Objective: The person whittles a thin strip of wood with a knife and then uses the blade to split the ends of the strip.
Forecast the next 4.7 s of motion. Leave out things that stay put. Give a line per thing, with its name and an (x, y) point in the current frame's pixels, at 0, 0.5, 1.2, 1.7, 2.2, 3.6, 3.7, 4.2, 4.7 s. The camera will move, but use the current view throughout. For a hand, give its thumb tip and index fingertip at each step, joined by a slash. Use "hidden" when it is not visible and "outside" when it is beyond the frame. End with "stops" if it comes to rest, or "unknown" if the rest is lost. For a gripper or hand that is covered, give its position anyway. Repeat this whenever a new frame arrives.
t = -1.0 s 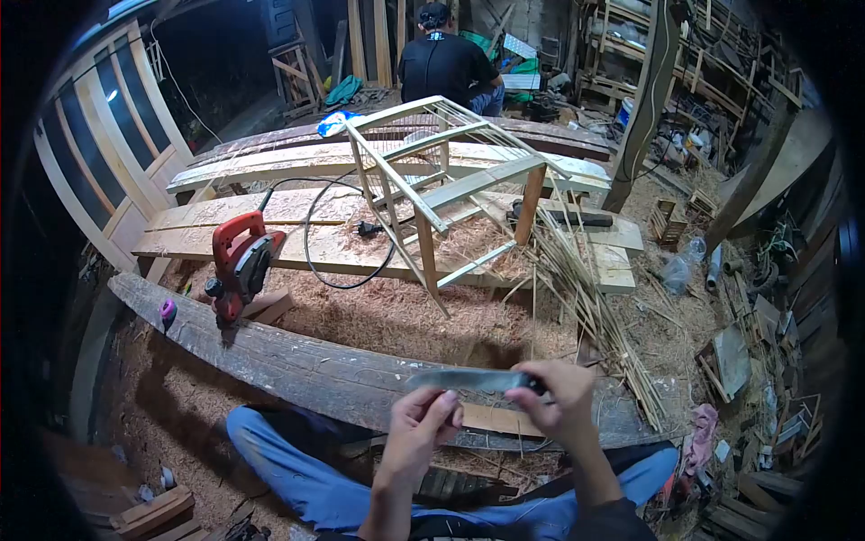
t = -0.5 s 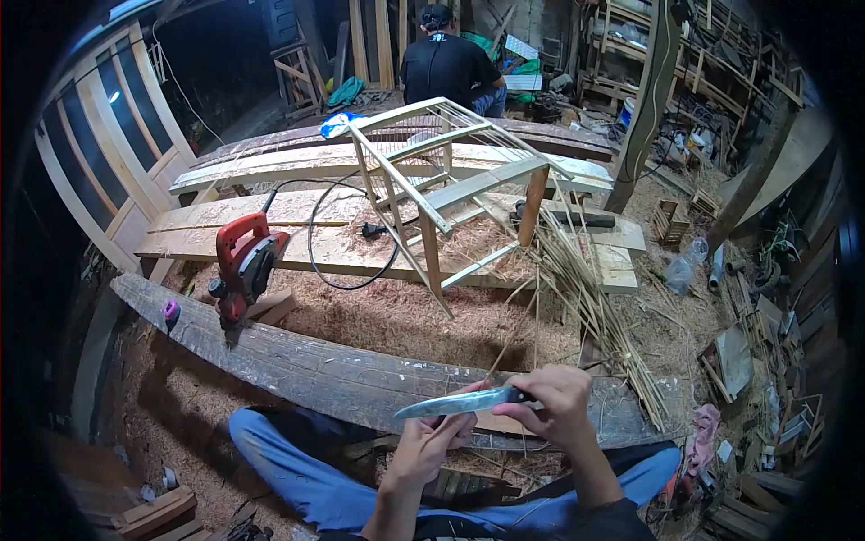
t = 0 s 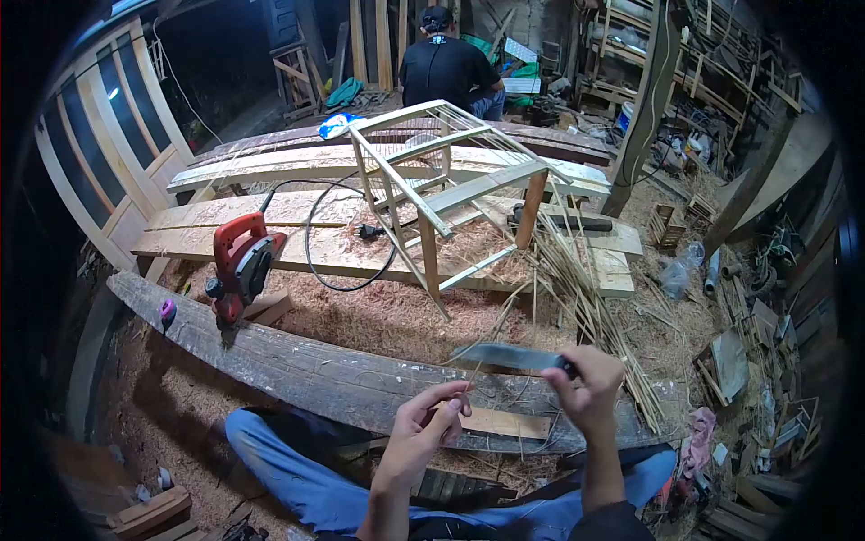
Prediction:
black-handled knife: (523, 358) (459, 411) (514, 360) (498, 389) (464, 411) (504, 369) (485, 384) (478, 394) (465, 405)
thin wood strip: (473, 375) (492, 377) (472, 383) (468, 372) (485, 378) (454, 377) (459, 373) (483, 377) (485, 381)
left hand: (456, 397)/(468, 376) (470, 408)/(478, 382) (457, 408)/(468, 387) (456, 400)/(465, 377) (469, 412)/(476, 389) (445, 387)/(454, 374) (452, 391)/(461, 383) (464, 405)/(471, 380) (471, 407)/(481, 377)
right hand: (537, 369)/(557, 353) (481, 419)/(498, 392) (528, 370)/(549, 353) (515, 396)/(538, 374) (484, 418)/(503, 388) (516, 380)/(541, 363) (500, 394)/(524, 374) (492, 406)/(514, 381) (484, 413)/(506, 387)

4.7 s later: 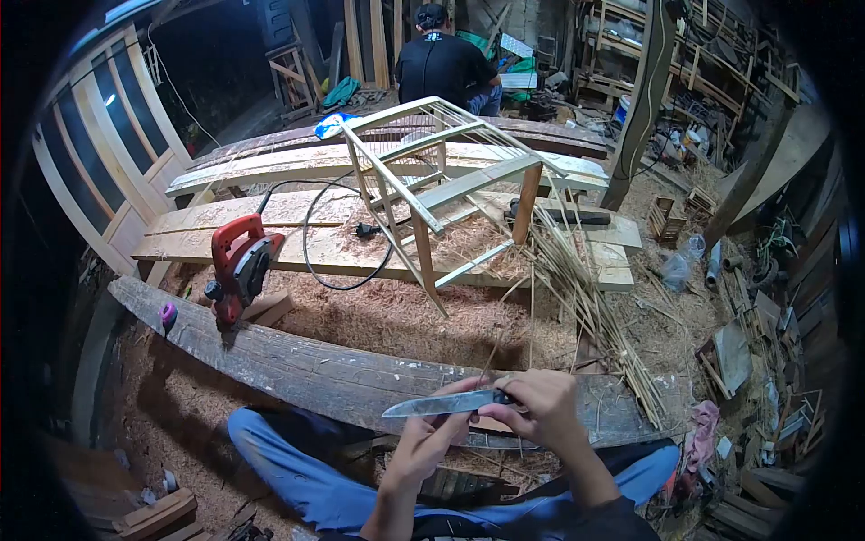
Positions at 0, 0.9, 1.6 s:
black-handled knife: (461, 402) (507, 374) (522, 357)
right hand: (480, 410)/(503, 383) (521, 382)/(544, 362) (531, 368)/(552, 348)

